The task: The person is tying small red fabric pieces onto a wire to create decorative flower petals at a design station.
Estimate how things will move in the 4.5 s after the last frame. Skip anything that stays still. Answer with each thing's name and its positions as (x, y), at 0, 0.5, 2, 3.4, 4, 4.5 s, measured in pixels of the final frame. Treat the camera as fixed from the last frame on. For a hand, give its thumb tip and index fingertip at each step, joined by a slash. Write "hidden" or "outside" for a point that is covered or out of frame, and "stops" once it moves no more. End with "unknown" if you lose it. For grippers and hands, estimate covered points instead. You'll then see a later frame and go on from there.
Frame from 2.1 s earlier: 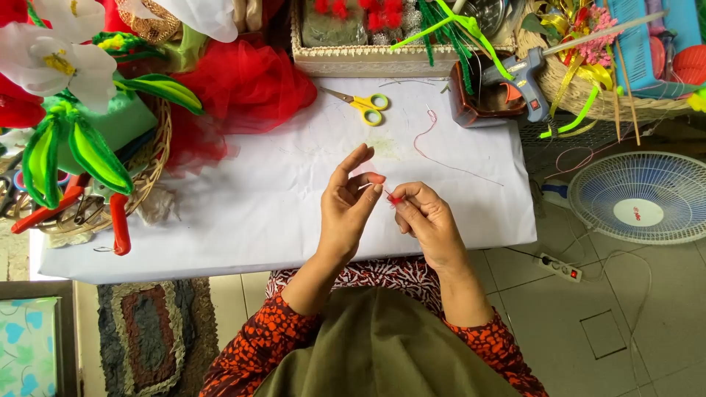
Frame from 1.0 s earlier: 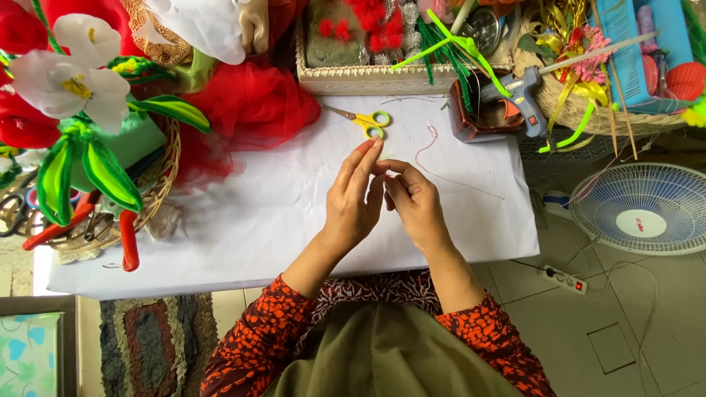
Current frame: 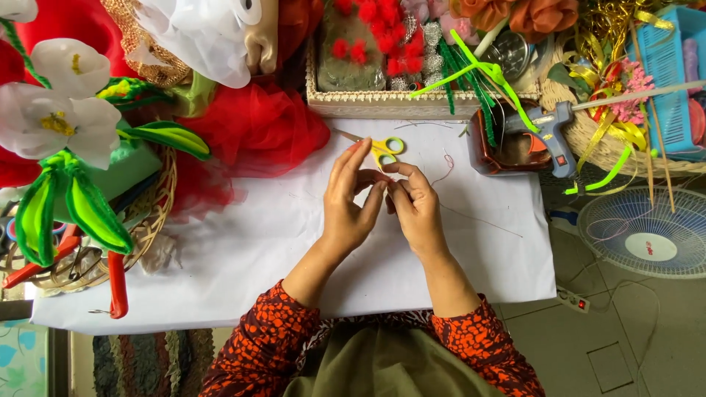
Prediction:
left hand: (380, 181)/(364, 141) (364, 172)/(344, 135) (362, 164)/(384, 173) (371, 172)/(375, 174) (366, 163)/(384, 157) (367, 167)/(368, 161)

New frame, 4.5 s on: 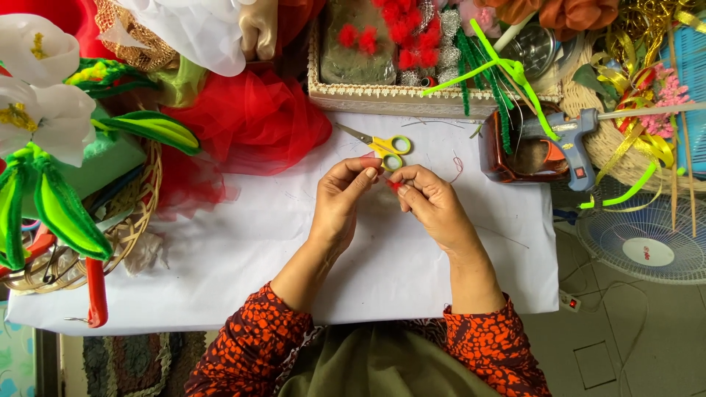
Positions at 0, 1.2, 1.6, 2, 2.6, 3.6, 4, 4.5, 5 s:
left hand: (375, 168)/(376, 161) (378, 171)/(379, 168) (373, 166)/(370, 162) (378, 170)/(374, 165) (388, 181)/(386, 179) (384, 173)/(380, 169) (387, 175)/(382, 173) (379, 170)/(373, 163) (368, 170)/(376, 153)

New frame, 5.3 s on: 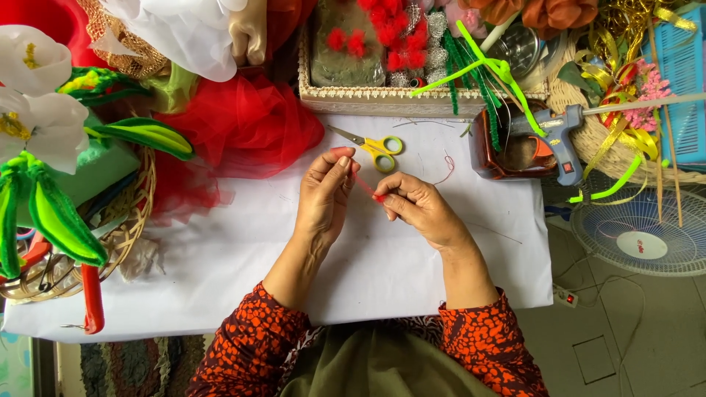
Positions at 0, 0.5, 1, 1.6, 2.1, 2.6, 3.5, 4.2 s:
small red fabric strip gathered on thin wire: (377, 197) (385, 188) (387, 186) (382, 192) (376, 203) (379, 202) (400, 182) (385, 192)
left hand: (347, 159)/(349, 150) (332, 153)/(336, 151) (363, 175)/(368, 174) (332, 157)/(337, 154) (355, 165)/(359, 166) (376, 184)/(376, 181) (385, 176)/(404, 198) (383, 179)/(380, 183)
right hand: (383, 198)/(375, 193) (393, 189)/(387, 184) (390, 188)/(380, 179) (389, 193)/(377, 185) (379, 203)/(370, 198) (383, 198)/(376, 197) (408, 182)/(401, 178) (389, 189)/(383, 188)

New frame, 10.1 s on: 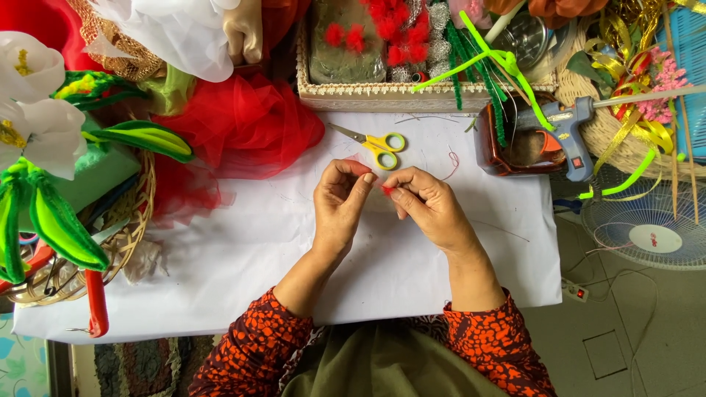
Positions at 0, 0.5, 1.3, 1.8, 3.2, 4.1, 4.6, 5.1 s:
left hand: (372, 174)/(367, 171) (383, 180)/(377, 178) (366, 169)/(363, 170) (367, 170)/(362, 170) (389, 183)/(379, 183) (382, 177)/(373, 174) (367, 170)/(362, 171) (385, 181)/(377, 182)

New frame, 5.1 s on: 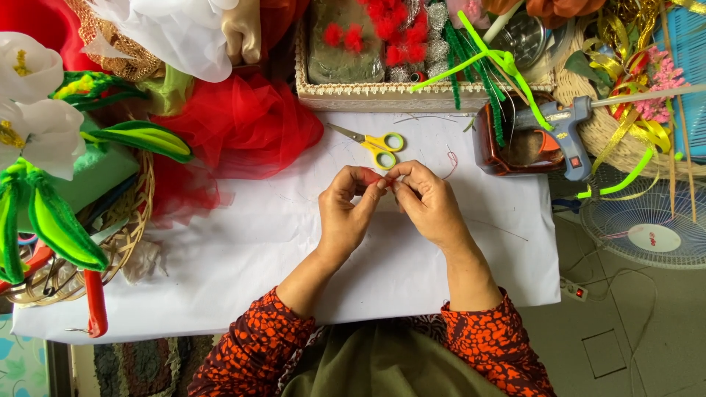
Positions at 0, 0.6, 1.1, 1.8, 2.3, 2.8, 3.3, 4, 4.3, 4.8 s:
left hand: (384, 180)/(376, 181) (370, 170)/(363, 170) (379, 177)/(372, 175) (382, 180)/(374, 180) (378, 179)/(372, 180) (373, 173)/(368, 173) (372, 172)/(366, 171) (369, 170)/(364, 171) (345, 160)/(345, 161) (356, 162)/(360, 153)

